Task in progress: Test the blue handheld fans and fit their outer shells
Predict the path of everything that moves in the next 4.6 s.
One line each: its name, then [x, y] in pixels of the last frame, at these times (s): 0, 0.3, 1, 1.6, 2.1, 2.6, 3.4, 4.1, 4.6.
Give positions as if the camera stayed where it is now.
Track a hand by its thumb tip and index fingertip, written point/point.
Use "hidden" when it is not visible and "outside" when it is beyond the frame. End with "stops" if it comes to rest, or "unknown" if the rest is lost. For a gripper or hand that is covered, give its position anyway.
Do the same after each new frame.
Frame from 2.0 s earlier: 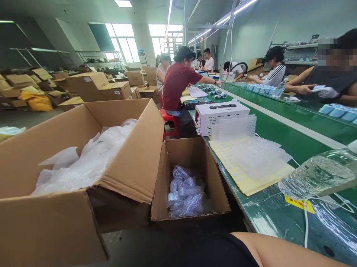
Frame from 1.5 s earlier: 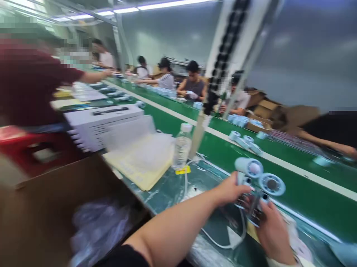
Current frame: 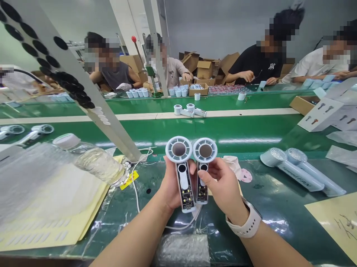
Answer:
light blue handheld fan: [182, 171] [186, 170] [176, 170] [182, 166] [174, 161] [166, 155] [177, 159] [180, 161] [180, 161]
light blue handheld fan: [204, 168] [205, 171] [196, 173] [196, 167] [186, 160] [177, 153] [188, 160] stops
clear plastic water bottle: [94, 161] [94, 161] [94, 161] [94, 161] [97, 169] [148, 232] [243, 244] [213, 218] [95, 168]
left hand: [166, 152]/[189, 175] [172, 150]/[194, 172] [172, 149]/[186, 173] [171, 156]/[189, 167] unknown
right hand: [197, 169]/[201, 164] [209, 162]/[214, 170] [212, 169]/[206, 153] [217, 159]/[223, 150] [80, 189]/[100, 151] [166, 203]/[155, 190] [245, 208]/[224, 212] [217, 187]/[203, 195] [88, 183]/[102, 158]

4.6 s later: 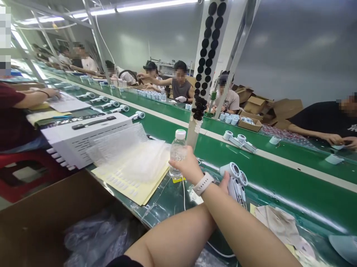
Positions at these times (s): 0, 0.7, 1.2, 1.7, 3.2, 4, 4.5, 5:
light blue handheld fan: [232, 182] [232, 180] [249, 191] [250, 193] [251, 194] [248, 198] [248, 203] [253, 197]
light blue handheld fan: [243, 187] [243, 187] [267, 203] [270, 209] [273, 214] [275, 217] [277, 224] [281, 217]
small pale wiping cloth: [279, 225] [279, 225] [283, 198] [292, 210] [284, 215] [278, 196] [283, 199] [280, 222]
right hand: [170, 161]/[180, 148] [307, 209]/[307, 218] [285, 202]/[285, 206] [294, 205]/[291, 204] [292, 199]/[287, 199] [286, 205]/[280, 208] [286, 204]/[288, 213] [280, 203]/[269, 187]

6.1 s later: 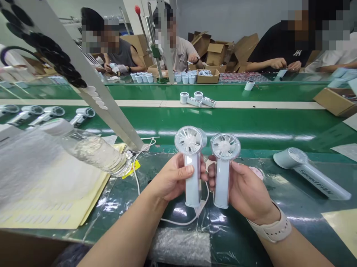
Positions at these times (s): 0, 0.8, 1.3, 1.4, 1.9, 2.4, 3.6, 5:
light blue handheld fan: [191, 162] [203, 159] [205, 162] [206, 163] [204, 157] [203, 174] [166, 165] [177, 156]
light blue handheld fan: [224, 166] [239, 162] [231, 163] [229, 164] [231, 160] [242, 183] [271, 168] [263, 155]
left hand: [196, 168]/[204, 159] [201, 161]/[202, 150] [204, 162]/[200, 149] [204, 160]/[199, 152] [207, 169]/[203, 147] [200, 176]/[207, 176] [200, 168]/[191, 148] [201, 164]/[194, 154]
right hand: [228, 158]/[213, 161] [246, 153]/[229, 153] [232, 153]/[224, 150] [228, 153]/[221, 153] [224, 168]/[224, 154] [238, 199]/[235, 164] [239, 170]/[240, 157] [235, 162]/[241, 155]

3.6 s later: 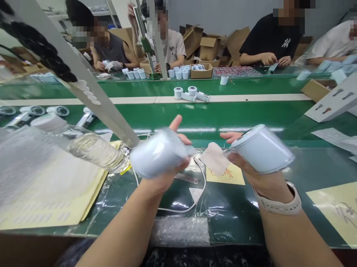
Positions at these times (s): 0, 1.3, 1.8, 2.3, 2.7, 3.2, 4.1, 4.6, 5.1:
light blue handheld fan: [162, 154] [172, 145] [175, 145] [178, 137] [168, 140] [164, 136] [181, 148] [185, 150] [191, 152]
light blue handheld fan: [259, 150] [252, 141] [244, 140] [265, 140] [253, 144] [245, 142] [238, 142] [213, 152] [211, 152]
left hand: [194, 154]/[185, 138] [195, 151]/[188, 144] [196, 148]/[188, 143] [206, 158]/[198, 143] [194, 153]/[186, 138] [191, 147]/[182, 140] [177, 132]/[192, 141] [168, 132]/[192, 151] [185, 134]/[201, 149]
right hand: [231, 155]/[231, 143] [227, 149]/[233, 143] [225, 147]/[235, 149] [230, 152]/[229, 146] [235, 155]/[236, 144] [227, 153]/[231, 142] [225, 140]/[229, 142] [212, 153]/[208, 149] [212, 148]/[214, 141]

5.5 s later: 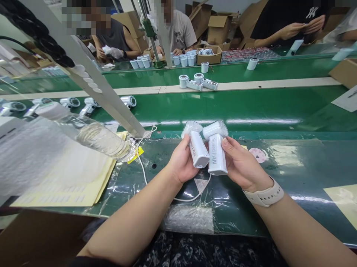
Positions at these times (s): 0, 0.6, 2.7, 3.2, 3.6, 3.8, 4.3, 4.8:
light blue handheld fan: [196, 145] [211, 134] hidden hidden hidden hidden hidden hidden
light blue handheld fan: [216, 146] [228, 131] hidden hidden hidden hidden hidden hidden
bunch of bubble wrap bags: [47, 154] [47, 154] [47, 154] [47, 154] [47, 154] [47, 154] [39, 170] [37, 151]
left hand: [189, 130]/[209, 136] [197, 133]/[213, 135] [226, 167]/[220, 162] [223, 166]/[221, 161] [206, 159]/[208, 147] unknown
right hand: [220, 138]/[219, 137] [214, 148]/[241, 118] unknown

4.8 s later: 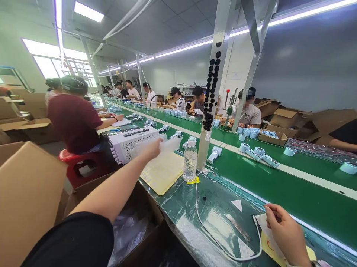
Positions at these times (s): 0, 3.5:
bunch of bubble wrap bags: [162, 146] [130, 216]
left hand: [165, 151]/[163, 147] [94, 210]/[108, 185]

